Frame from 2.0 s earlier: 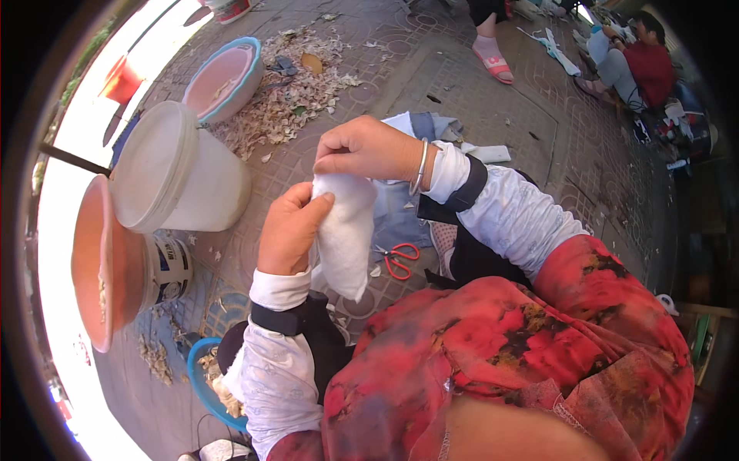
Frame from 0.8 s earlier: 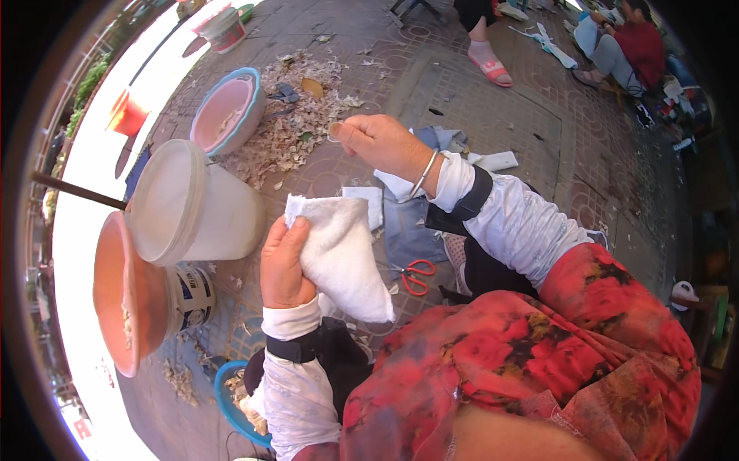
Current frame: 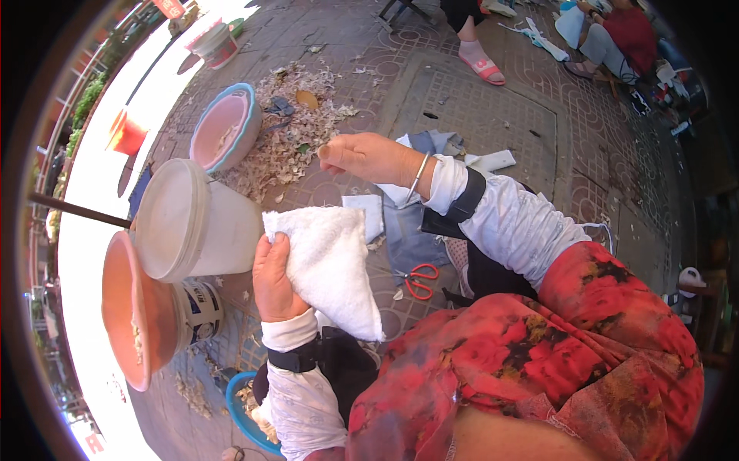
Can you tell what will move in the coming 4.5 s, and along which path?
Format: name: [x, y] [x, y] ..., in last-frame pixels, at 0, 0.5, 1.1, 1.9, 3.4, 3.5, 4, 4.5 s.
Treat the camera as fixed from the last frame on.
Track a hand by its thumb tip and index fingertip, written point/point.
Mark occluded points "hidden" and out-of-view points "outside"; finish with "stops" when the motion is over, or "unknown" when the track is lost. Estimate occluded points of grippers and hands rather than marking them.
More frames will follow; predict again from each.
white fleecy fabric square with stitched edges: [328, 264] [320, 260] [310, 255] [294, 251] [273, 222] [273, 224] [265, 229] [263, 223]
left hand: [282, 239]/[283, 221] [275, 237]/[280, 219] [262, 238]/[266, 218] [240, 240]/[246, 220] [266, 232]/[261, 217] [262, 234]/[261, 218] [248, 237]/[260, 219] [246, 235]/[257, 215]
right hand: [323, 152]/[332, 165] [329, 138]/[341, 150] [327, 175]/[335, 174] [323, 160]/[345, 185] [336, 147]/[339, 157] [336, 157]/[339, 158] [327, 188]/[331, 183] outside

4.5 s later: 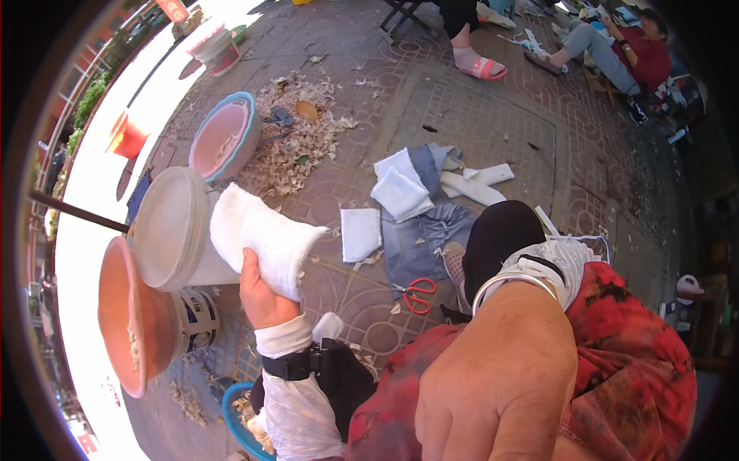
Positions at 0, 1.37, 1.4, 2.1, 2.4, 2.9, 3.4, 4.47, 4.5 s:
white fleecy fabric square with stitched edges: [264, 236] [261, 238] [261, 238] [265, 236] [261, 239] [260, 241] [265, 240] [333, 273] [330, 270]
left hand: [247, 248]/[259, 227] [241, 251]/[252, 230] [241, 250]/[252, 230] [244, 249]/[259, 228] [239, 251]/[253, 229] [238, 252]/[254, 230] [242, 251]/[256, 229] [329, 250]/[327, 235] [331, 250]/[328, 236]
right hand: outside [337, 201]/[341, 218] [335, 213]/[338, 229] [335, 219]/[337, 224] [348, 178]/[351, 188] [330, 238]/[325, 232] [347, 166]/[346, 172] [336, 241]/[341, 242] [336, 241]/[341, 243]

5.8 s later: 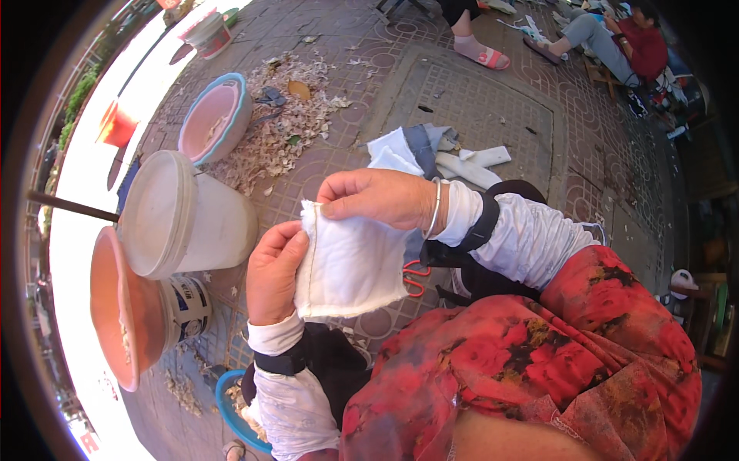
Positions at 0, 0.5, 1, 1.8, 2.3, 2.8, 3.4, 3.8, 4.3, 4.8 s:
white fleecy fabric square with stitched edges: [352, 260] [355, 256] [354, 264] [361, 270] [359, 270] [363, 271] [363, 266] [352, 276] [345, 266] [343, 251]
left hand: [300, 234]/[305, 225] [315, 235]/[314, 229] [305, 238]/[307, 234] [313, 235]/[315, 235] [324, 240]/[322, 236] [308, 242]/[312, 239] [322, 240]/[327, 232] [317, 235]/[321, 229] [303, 230]/[304, 222] [287, 225]/[299, 228]
right hand: [325, 214]/[319, 217] [328, 230]/[328, 228] [327, 232]/[330, 231] [329, 229]/[327, 227] [325, 226]/[328, 228] [326, 236]/[331, 236] [325, 229]/[330, 226] [312, 231]/[316, 226] [306, 224]/[312, 223] [312, 192]/[314, 201]

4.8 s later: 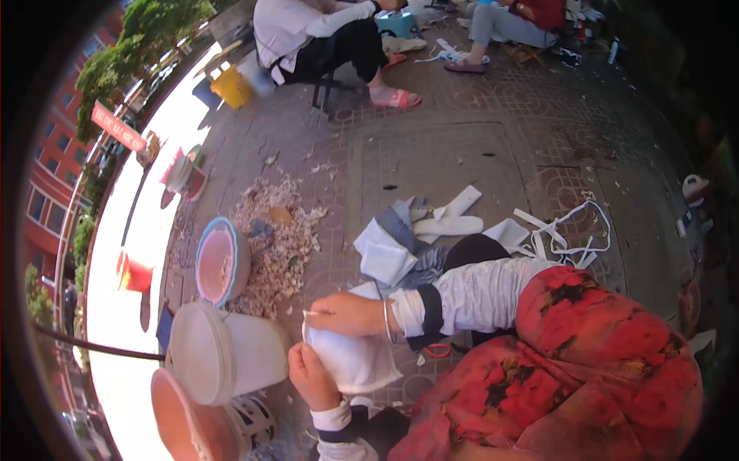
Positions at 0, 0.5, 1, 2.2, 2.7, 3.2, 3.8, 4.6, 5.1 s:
white fleecy fabric square with stitched edges: [352, 353] [350, 356] [301, 367] [339, 354] [348, 356] [323, 354] [350, 302] [354, 300] [357, 298]
red-handled scissors: [434, 350] [434, 350] [434, 350] hidden hidden [372, 328] hidden hidden [387, 333]
left hand: [304, 348]/[315, 346] [309, 358]/[313, 350] [280, 372]/[279, 364] [327, 383]/[315, 372] [316, 359]/[321, 356] [300, 350]/[296, 348] [332, 317]/[334, 320] [471, 201]/[475, 202] [335, 330]/[338, 326]
right hand: [311, 321]/[317, 324] [314, 318]/[321, 328] [351, 317]/[356, 312] [428, 349]/[423, 343] [394, 329]/[388, 321] [370, 325]/[360, 310] [329, 353]/[323, 335] [369, 364]/[356, 349] [382, 359]/[370, 334]

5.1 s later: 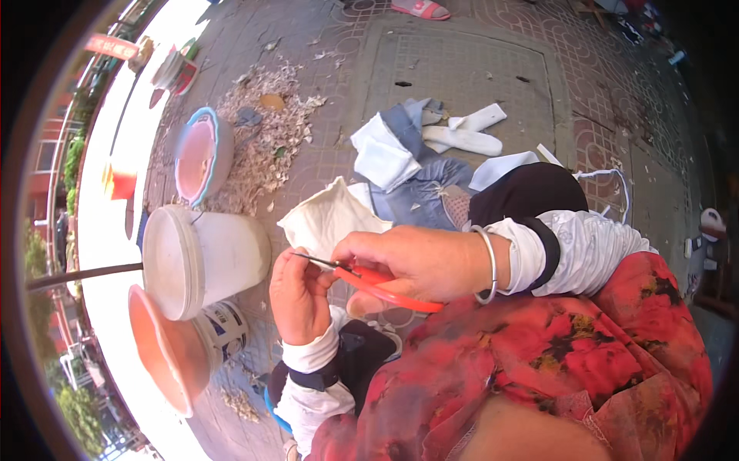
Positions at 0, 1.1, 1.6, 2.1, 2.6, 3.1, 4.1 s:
white fleecy fabric square with stitched edges: [330, 221] [280, 275] [276, 277] [277, 274] [278, 274] [279, 251] [293, 264]
red-handled scissors: [364, 281] [327, 309] [322, 307] [325, 306] [322, 301] [322, 305] [326, 300]
left hand: [301, 260]/[305, 256] [260, 299]/[267, 292] [260, 296]/[268, 291] [266, 299]/[267, 297] [272, 299]/[274, 292] [266, 306]/[266, 293] [273, 293]/[280, 286]
right hand: [353, 316]/[341, 275] [332, 337]/[321, 308] [323, 336]/[320, 305] [329, 333]/[323, 303] [320, 328]/[314, 303] [319, 331]/[310, 311] [319, 324]/[318, 304]

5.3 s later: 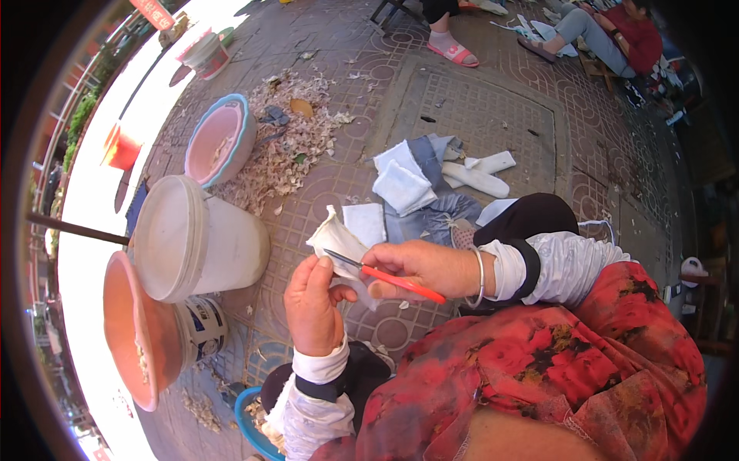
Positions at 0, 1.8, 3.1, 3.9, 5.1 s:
white fleecy fabric square with stitched edges: [339, 244] [334, 267] [350, 245] [340, 257] [390, 307]
red-handled scissors: [381, 274] [362, 293] [376, 288] [377, 288] [374, 252]
left hand: [322, 261]/[334, 253] [307, 279]/[303, 268] [312, 272]/[314, 265] [324, 274]/[325, 268] [362, 292]/[366, 283]
right hand: [374, 296]/[368, 279] [357, 306]/[352, 295] [369, 311]/[363, 292] [373, 310]/[369, 284] [375, 273]/[355, 239]

